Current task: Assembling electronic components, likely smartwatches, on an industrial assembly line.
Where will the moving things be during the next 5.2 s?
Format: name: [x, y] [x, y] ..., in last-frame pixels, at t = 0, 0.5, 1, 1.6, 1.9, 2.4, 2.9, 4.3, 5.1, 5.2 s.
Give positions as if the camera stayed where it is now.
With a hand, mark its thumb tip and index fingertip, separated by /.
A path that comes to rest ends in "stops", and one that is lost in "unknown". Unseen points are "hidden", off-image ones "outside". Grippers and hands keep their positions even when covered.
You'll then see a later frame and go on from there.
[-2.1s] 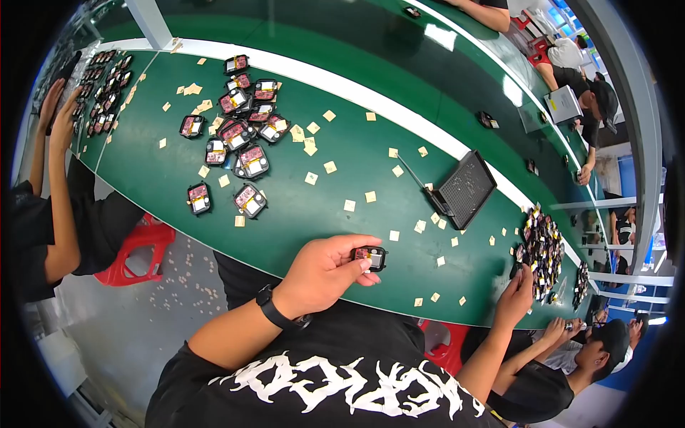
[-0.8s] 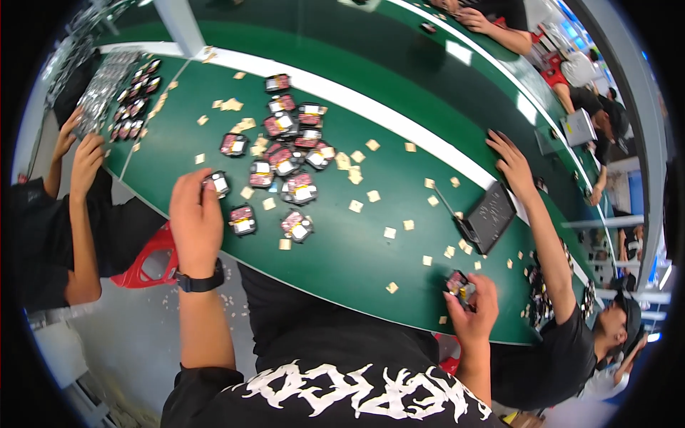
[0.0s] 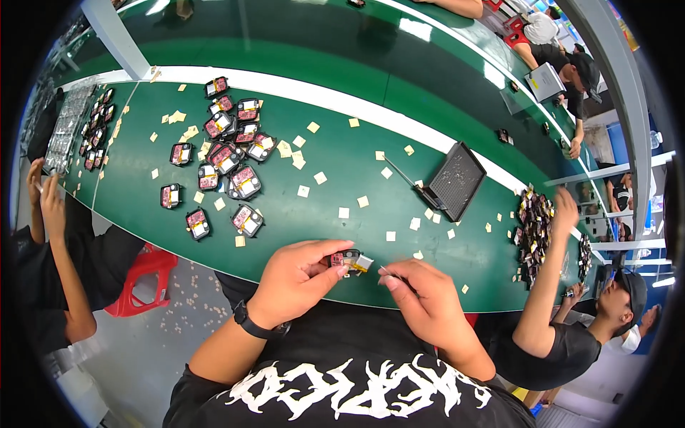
black smartwatch case with red circuit board: [346, 261] [346, 258] [350, 259] [341, 257] [342, 257] [337, 256] [375, 235] [373, 301] [173, 202] [172, 200]
metal tweezers: [394, 276] [370, 276] [372, 273] [381, 265] [379, 262] [367, 259] [396, 231] [397, 319] [461, 113] [456, 99]
left hand: [341, 270]/[351, 247] [331, 263]/[340, 243] [332, 264]/[342, 245] [335, 263]/[340, 245] [332, 259]/[336, 249] [329, 265]/[335, 250] [369, 250]/[370, 235] [346, 315]/[380, 280] [165, 206]/[164, 203] [161, 200]/[160, 196]
right hand: [390, 282]/[387, 272] [353, 277]/[361, 276] [350, 268]/[365, 273] [353, 268]/[357, 255] [351, 266]/[353, 259] [343, 261]/[340, 256] [375, 237]/[385, 232] [393, 319]/[400, 314] [454, 124]/[463, 106] [447, 110]/[457, 88]

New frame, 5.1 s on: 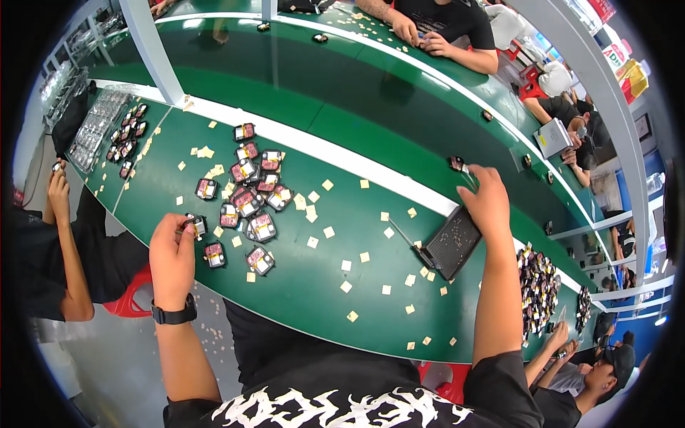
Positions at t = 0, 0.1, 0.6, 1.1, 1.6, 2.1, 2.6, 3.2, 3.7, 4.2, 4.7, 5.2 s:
black smartwatch case with red circuit board: [195, 226] [194, 224] [202, 226] [212, 228] stops
black smartwatch case with red circuit board: [457, 164] [458, 163] [447, 181] [336, 284] [342, 288] [342, 293] [419, 310] [505, 350] [501, 353] [508, 365] [533, 350] [533, 350]
metal tweezers: [470, 178] [468, 162] [444, 197] [410, 243] [365, 297] [357, 296] hidden hidden hidden hidden hidden hidden
left hand: [188, 229]/[187, 226] [185, 223]/[184, 219] [246, 240]/[243, 224] [335, 294]/[343, 268] [333, 291]/[343, 271] [328, 287]/[340, 265] [328, 294]/[334, 268] [319, 286]/[325, 267] stops
right hand: [462, 188]/[473, 170] [458, 173]/[469, 151] [434, 199]/[443, 177] [376, 309]/[373, 284] [357, 303]/[361, 299] [337, 311]/[346, 274] [407, 322]/[424, 299] [496, 351]/[508, 348] [488, 357]/[502, 348] [497, 363]/[518, 351] [518, 355]/[533, 348] [513, 344]/[525, 340]

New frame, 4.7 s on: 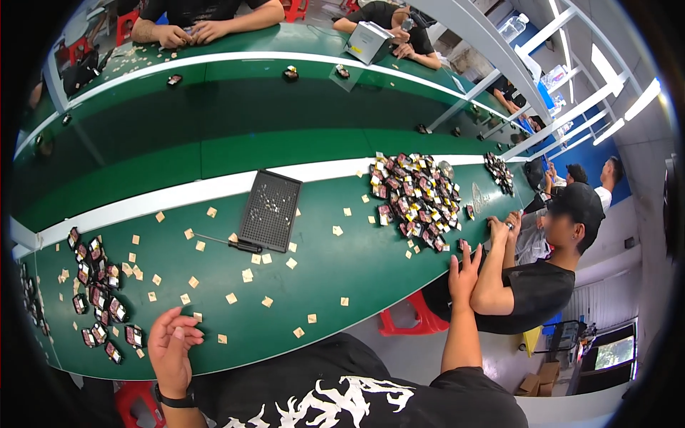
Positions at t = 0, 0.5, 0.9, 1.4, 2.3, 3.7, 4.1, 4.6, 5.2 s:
black smartwatch case with red circuit board: hidden [443, 245] [326, 304] [236, 322] [237, 327] [236, 327] [237, 324] [235, 324] [242, 324]
metal tweezers: hidden hidden hidden hidden [259, 320] [265, 326] [268, 332] [267, 326] [266, 317]
left hand: [176, 327]/[175, 306] [178, 329]/[177, 308] [228, 351]/[222, 315] [236, 333]/[230, 306] [232, 335]/[228, 312] [230, 335]/[230, 310] [232, 336]/[228, 308] [233, 335]/[230, 311] [237, 337]/[235, 308]
right hand: [453, 258]/[464, 243] [438, 252]/[449, 240] [319, 317]/[326, 297] [255, 319]/[244, 304] [251, 332]/[259, 329] [257, 341]/[265, 327] [254, 339]/[251, 328] [254, 333]/[249, 321] [250, 330]/[246, 325]

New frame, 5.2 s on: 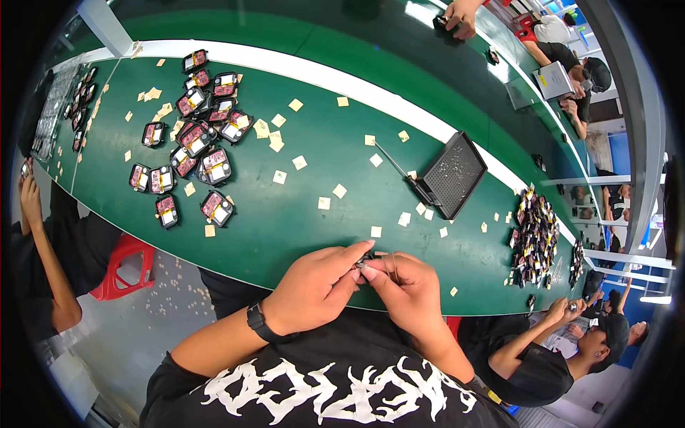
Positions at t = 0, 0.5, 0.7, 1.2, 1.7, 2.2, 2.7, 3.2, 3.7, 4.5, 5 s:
black smartwatch case with red circuit board: [365, 262] [359, 261] [356, 263] [351, 261] [351, 260] [350, 264] stops
metal tweezers: [394, 269] [397, 254] [390, 256] [376, 287] [362, 290] [385, 287] [372, 294] [504, 265] [514, 276] [417, 308] [395, 296]
small yellow backing paper square: hidden hidden hidden [362, 280] [352, 286] [367, 280] [356, 288] hidden hidden [404, 303] hidden
left hand: [350, 273]/[371, 244] [350, 272]/[367, 242] [349, 272]/[368, 244] [346, 273]/[365, 242] [345, 272]/[363, 237] [340, 276]/[365, 243] [346, 276]/[369, 248] [347, 273]/[366, 243] [331, 283]/[364, 235] [339, 274]/[365, 240] [342, 273]/[360, 250]
right hand: [367, 272]/[365, 265] [363, 259]/[370, 248] [364, 265]/[369, 251] [368, 282]/[364, 261] [360, 290]/[357, 258] [379, 278]/[376, 262] [381, 280]/[367, 269] [495, 254]/[500, 249] [509, 270]/[517, 265] [395, 310]/[426, 305] [392, 298]/[401, 291]

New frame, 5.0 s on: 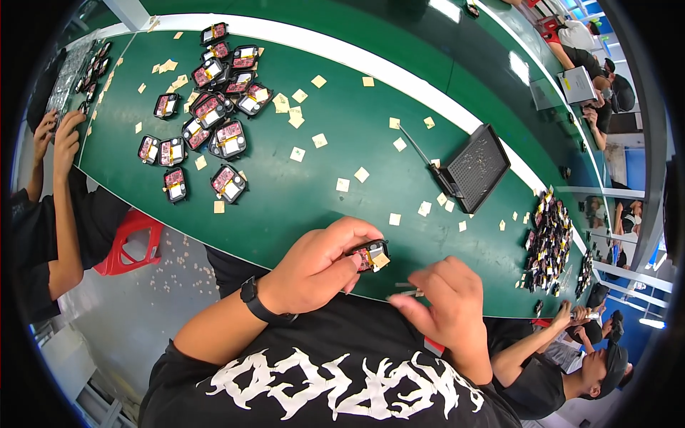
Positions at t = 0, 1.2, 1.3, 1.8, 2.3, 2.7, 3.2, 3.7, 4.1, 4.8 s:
metal tweezers: [409, 289] [390, 265] [386, 267] [381, 272] [382, 272] [380, 271] [379, 275] [377, 274] [376, 276] [382, 278]
left hand: [356, 260]/[377, 238] [357, 246]/[382, 232] [358, 246]/[382, 234] [357, 246]/[380, 239] [357, 247]/[380, 239] [357, 250]/[379, 240] stops
right hand: [405, 291]/[415, 284] [410, 278]/[410, 265] [406, 278]/[406, 265] [401, 278]/[401, 268] [403, 280]/[402, 267] [401, 285]/[399, 267] [401, 286]/[398, 272] [401, 294]/[398, 273] [400, 296]/[395, 280] [405, 292]/[405, 279]

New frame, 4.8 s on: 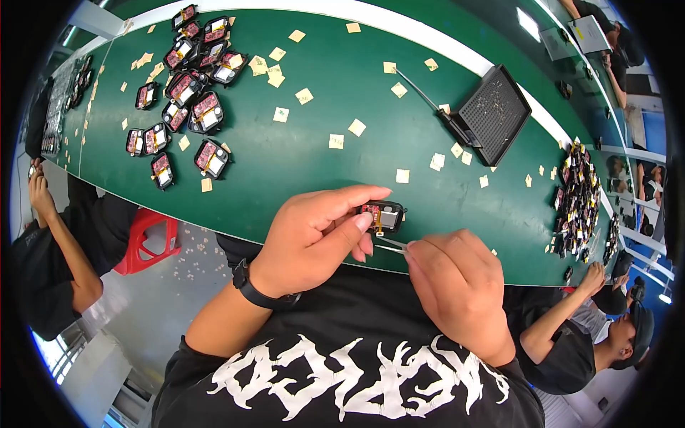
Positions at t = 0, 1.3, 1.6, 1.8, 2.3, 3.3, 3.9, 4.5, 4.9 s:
black smartwatch case with red circuit board: [383, 216] [156, 120] [143, 124] hidden hidden [141, 101] stops
black smartwatch case with red circuit board: hidden hidden hidden hidden [546, 190] [364, 207] [353, 213] [354, 202] [371, 209]
metal tweezers: [393, 246] [503, 411] [530, 321] [536, 258] [532, 201] [414, 219] [379, 205] hidden hidden
left hand: [364, 220]/[385, 194] [147, 138]/[143, 116] [134, 139]/[129, 122] unknown

